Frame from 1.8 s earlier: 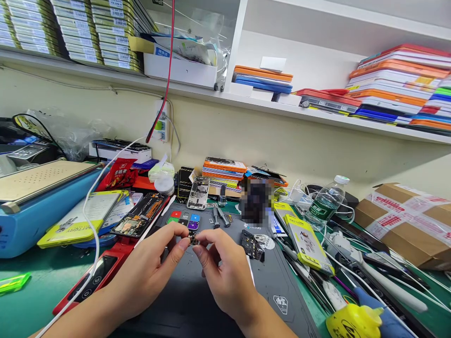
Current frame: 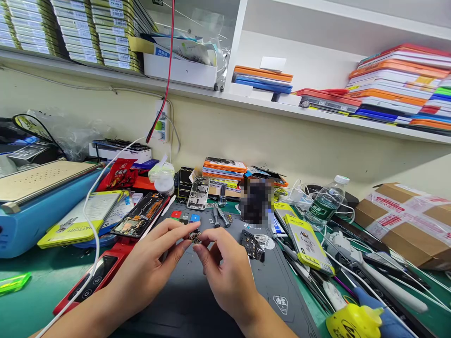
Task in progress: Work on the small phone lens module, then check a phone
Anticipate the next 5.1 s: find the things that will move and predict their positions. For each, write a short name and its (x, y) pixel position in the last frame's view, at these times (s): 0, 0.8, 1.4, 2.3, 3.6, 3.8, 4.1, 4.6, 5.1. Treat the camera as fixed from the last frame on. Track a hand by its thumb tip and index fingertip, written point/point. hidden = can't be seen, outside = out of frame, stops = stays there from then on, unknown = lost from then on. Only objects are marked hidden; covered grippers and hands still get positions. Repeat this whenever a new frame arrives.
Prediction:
small black phone lens module: (195, 237) (194, 236) (194, 236) (194, 237) (193, 238) (190, 238) (194, 246) (201, 257) (202, 256)
left hand: (183, 240)/(201, 223) (182, 239)/(199, 222) (183, 240)/(201, 224) (183, 240)/(200, 225) (181, 239)/(199, 225) (181, 238)/(198, 226) (182, 249)/(207, 237) (190, 256)/(207, 244) (190, 254)/(199, 254)

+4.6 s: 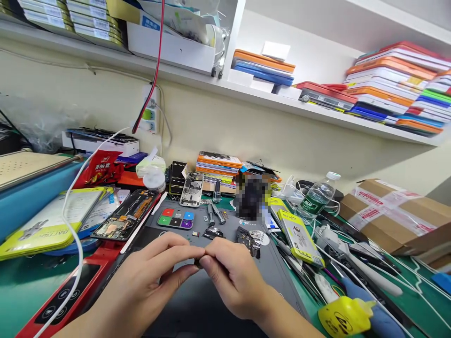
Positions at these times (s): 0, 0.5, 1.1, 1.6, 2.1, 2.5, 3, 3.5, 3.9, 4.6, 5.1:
left hand: (185, 261)/(206, 248) (186, 259)/(196, 258) (184, 258)/(193, 258) (187, 263)/(196, 265) (186, 262)/(196, 264) (187, 262)/(196, 263) (186, 261)/(197, 261) stops
right hand: (205, 257)/(201, 265) (233, 217)/(226, 224) (247, 218)/(262, 209) (249, 212)/(259, 210) (255, 203)/(259, 206) (247, 209)/(255, 205) (247, 210)/(254, 204) (246, 209)/(254, 205) (245, 216)/(254, 203) (245, 215)/(255, 204) (246, 211)/(254, 204)

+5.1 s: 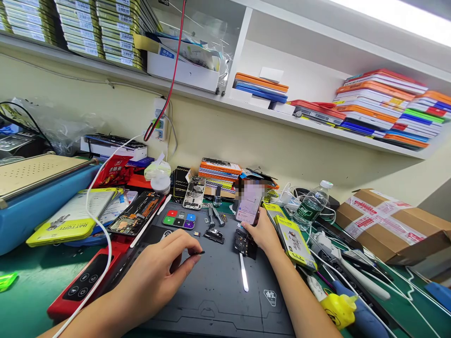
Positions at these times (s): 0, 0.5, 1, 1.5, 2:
small black phone lens module: (202, 253) (202, 252) (202, 255) (205, 275) (202, 277)
left hand: (189, 253)/(197, 253) (190, 254)/(196, 253) (191, 254)/(198, 253) (197, 265)/(207, 271) (193, 268)/(201, 276)

